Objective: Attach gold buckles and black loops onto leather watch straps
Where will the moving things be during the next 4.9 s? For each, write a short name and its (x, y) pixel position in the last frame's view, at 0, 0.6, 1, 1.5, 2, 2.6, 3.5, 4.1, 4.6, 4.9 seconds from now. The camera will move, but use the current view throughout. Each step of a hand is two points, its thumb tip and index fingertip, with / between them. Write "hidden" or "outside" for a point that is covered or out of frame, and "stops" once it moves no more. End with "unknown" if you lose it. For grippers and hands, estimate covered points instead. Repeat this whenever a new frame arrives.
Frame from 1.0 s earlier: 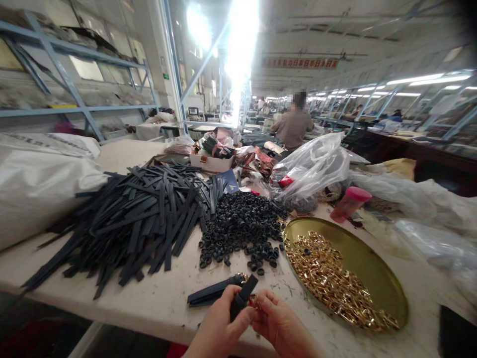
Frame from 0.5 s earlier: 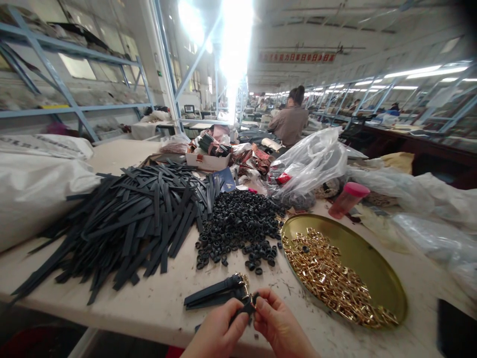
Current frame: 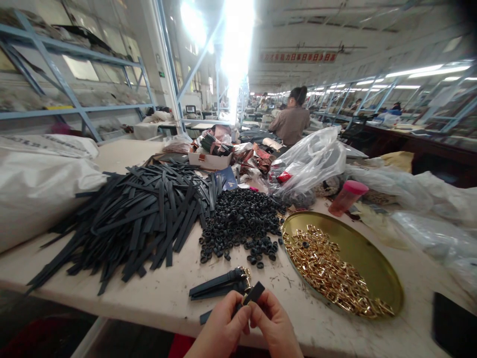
black leather watch strap: (250, 299) (250, 305) (253, 300) (243, 283) (247, 300) (244, 303) (253, 312) (251, 331) (249, 332) (244, 309)
gold buckle: (245, 301) (247, 304) (247, 302) (248, 297) (249, 292) (251, 291) (268, 307) (270, 323) (264, 331) (262, 304)
small black loop: hidden hidden hidden (259, 261) (252, 294) (252, 304) (253, 319) (254, 329) hidden hidden
left hand: (250, 305)/(248, 315) (249, 308)/(245, 321) (256, 309)/(247, 307) (247, 282)/(244, 294) (255, 301)/(256, 317) (247, 305)/(243, 296) (256, 323)/(256, 313) (249, 342)/(253, 344) (249, 345)/outside (242, 322)/(244, 335)
right hand: (250, 302)/(249, 307) (253, 309)/(253, 311) (252, 308)/(252, 312) (260, 265)/(259, 268) (255, 295)/(254, 292) (256, 296)/(253, 303) (257, 303)/(256, 308) (259, 315)/(257, 323) (252, 326)/(252, 333) (253, 300)/(247, 308)

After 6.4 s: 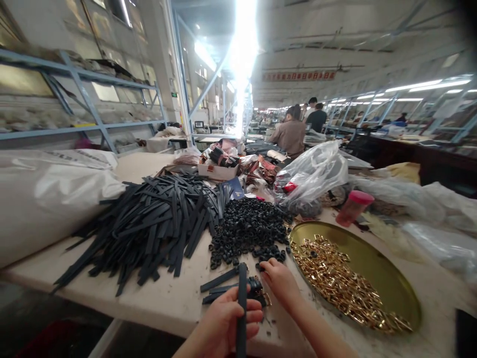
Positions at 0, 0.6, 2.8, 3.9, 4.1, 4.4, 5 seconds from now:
black leather watch strap: (242, 308) (258, 287) (261, 285) (256, 311) (261, 305) (265, 307) (264, 314)
gold buckle: hidden hidden (299, 257) (265, 296) (256, 305) (259, 309) (259, 315)
small black loop: (260, 266) (268, 280) hidden hidden hidden hidden hidden
left hand: (248, 317)/(249, 291) (255, 291)/(260, 305) (268, 288)/(267, 295) (258, 315)/(263, 319) (262, 313)/(261, 326) (266, 311)/(264, 327) (265, 321)/(261, 336)
right hand: (268, 271)/(262, 270) (270, 273)/(267, 276) (302, 262)/(301, 266) (269, 296)/(266, 293) (261, 307)/(258, 308) (269, 301)/(266, 314) (264, 312)/(264, 320)

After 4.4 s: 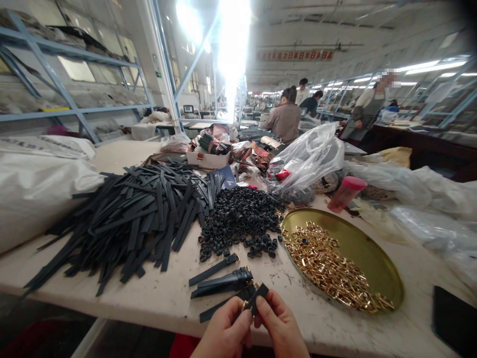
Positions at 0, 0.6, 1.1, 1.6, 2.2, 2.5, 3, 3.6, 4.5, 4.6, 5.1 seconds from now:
black leather watch strap: (253, 302) (252, 309) (252, 315) (250, 295) (258, 272) (258, 293) (251, 306) (250, 308) (256, 331) (252, 329) (227, 295)
gold buckle: (247, 305) (247, 310) (249, 314) (253, 304) (257, 293) (259, 288) (252, 299) (258, 299) hidden hidden hidden
small black loop: hidden hidden hidden hidden (267, 264) (263, 289) (257, 305) hidden hidden hidden hidden
left hand: (254, 308)/(253, 322) (253, 318)/(249, 333) (258, 326)/(247, 337) (255, 298)/(255, 303) (260, 271)/(261, 283) (262, 296)/(260, 309) (255, 305)/(246, 299) (256, 308)/(250, 311) (257, 341)/(255, 327) (250, 340)/(253, 323) (226, 303)/(231, 308)
right hand: (257, 297)/(254, 309) (252, 308)/(252, 315) (252, 312)/(258, 317) (270, 264)/(268, 270) (272, 259)/(270, 264) (264, 291)/(262, 289) (263, 298)/(255, 301) (260, 300)/(261, 308) (261, 330)/(257, 332) (257, 325)/(253, 327) unknown

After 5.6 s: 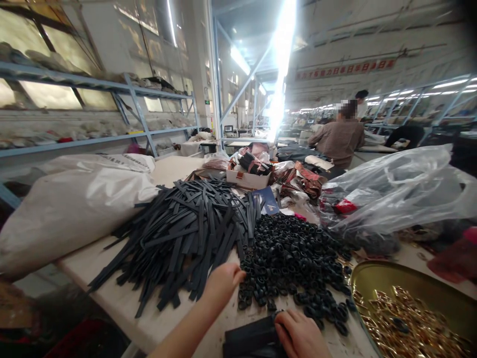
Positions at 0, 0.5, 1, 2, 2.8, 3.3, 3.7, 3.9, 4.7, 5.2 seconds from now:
black leather watch strap: hidden (224, 261) outside outside outside outside outside outside outside outside
gold buckle: hidden hidden hidden hidden hidden hidden (410, 331) outside outside outside
left hand: (244, 279)/(242, 284) (241, 267)/(237, 267) unknown
right hand: (278, 326)/(275, 330) (308, 344)/(298, 321) outside outside outside outside (410, 337)/(404, 345) outside outside outside

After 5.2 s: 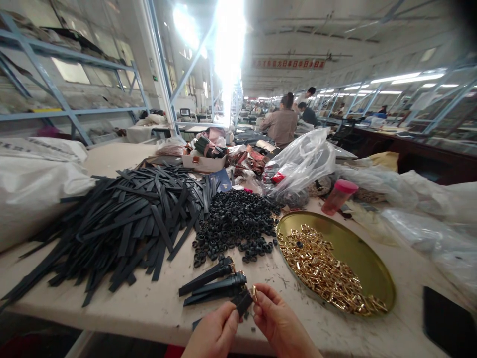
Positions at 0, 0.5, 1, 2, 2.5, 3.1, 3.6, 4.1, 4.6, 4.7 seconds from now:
black leather watch strap: (242, 306) (245, 313) (246, 313) (251, 325) (241, 295) (245, 303) (241, 322) stops
gold buckle: (255, 293) (251, 299) (240, 315) (247, 329) hidden hidden (242, 320) (249, 310) (255, 300) (262, 308)
small black loop: hidden hidden hidden hidden (252, 256) (253, 295) (248, 315) (247, 317) hidden hidden
left hand: (240, 309)/(245, 322) (245, 322)/(250, 335) (247, 319)/(245, 333) (253, 337)/(244, 345) (246, 296)/(245, 304) (247, 306)/(246, 317) (244, 327)/(250, 323) (239, 319)/(235, 313) (246, 325)/(246, 322) (248, 329)/(248, 321)
right hand: (257, 295)/(254, 291) (255, 303)/(249, 294) (248, 313)/(246, 324) (250, 327)/(253, 332) (255, 260)/(253, 263) (257, 291)/(255, 291) (252, 310)/(250, 310) (248, 307)/(244, 311) (249, 306)/(253, 317) (249, 305)/(255, 311)

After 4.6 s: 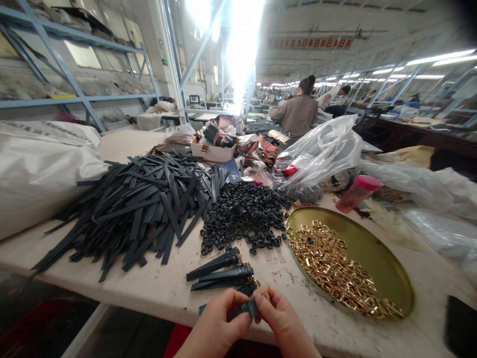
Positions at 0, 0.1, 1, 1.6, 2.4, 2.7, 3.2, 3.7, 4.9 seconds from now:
black leather watch strap: (246, 310) (248, 312) outside (228, 260) hidden hidden hidden hidden hidden
black leather watch strap: hidden hidden hidden hidden (241, 293) (241, 300) (232, 299) (242, 281) (255, 320)
gold buckle: (262, 293) (269, 302) hidden hidden hidden hidden hidden hidden hidden
small black loop: hidden hidden hidden hidden hidden hidden (252, 258) (255, 265) (257, 307)
left hand: (252, 317)/(252, 314) (254, 322)/(255, 314) outside/(259, 348) (223, 267)/(225, 261) (224, 313)/(222, 312) (247, 311)/(249, 313) (238, 299)/(243, 300) (236, 278)/(244, 290) unknown
right hand: (255, 298)/(258, 309) (256, 297)/(261, 303) (264, 356)/outside (237, 269)/(234, 275) (255, 262)/(255, 268) (259, 262)/(257, 273) (255, 258)/(252, 261) (255, 264)/(259, 271) (259, 313)/(260, 305)

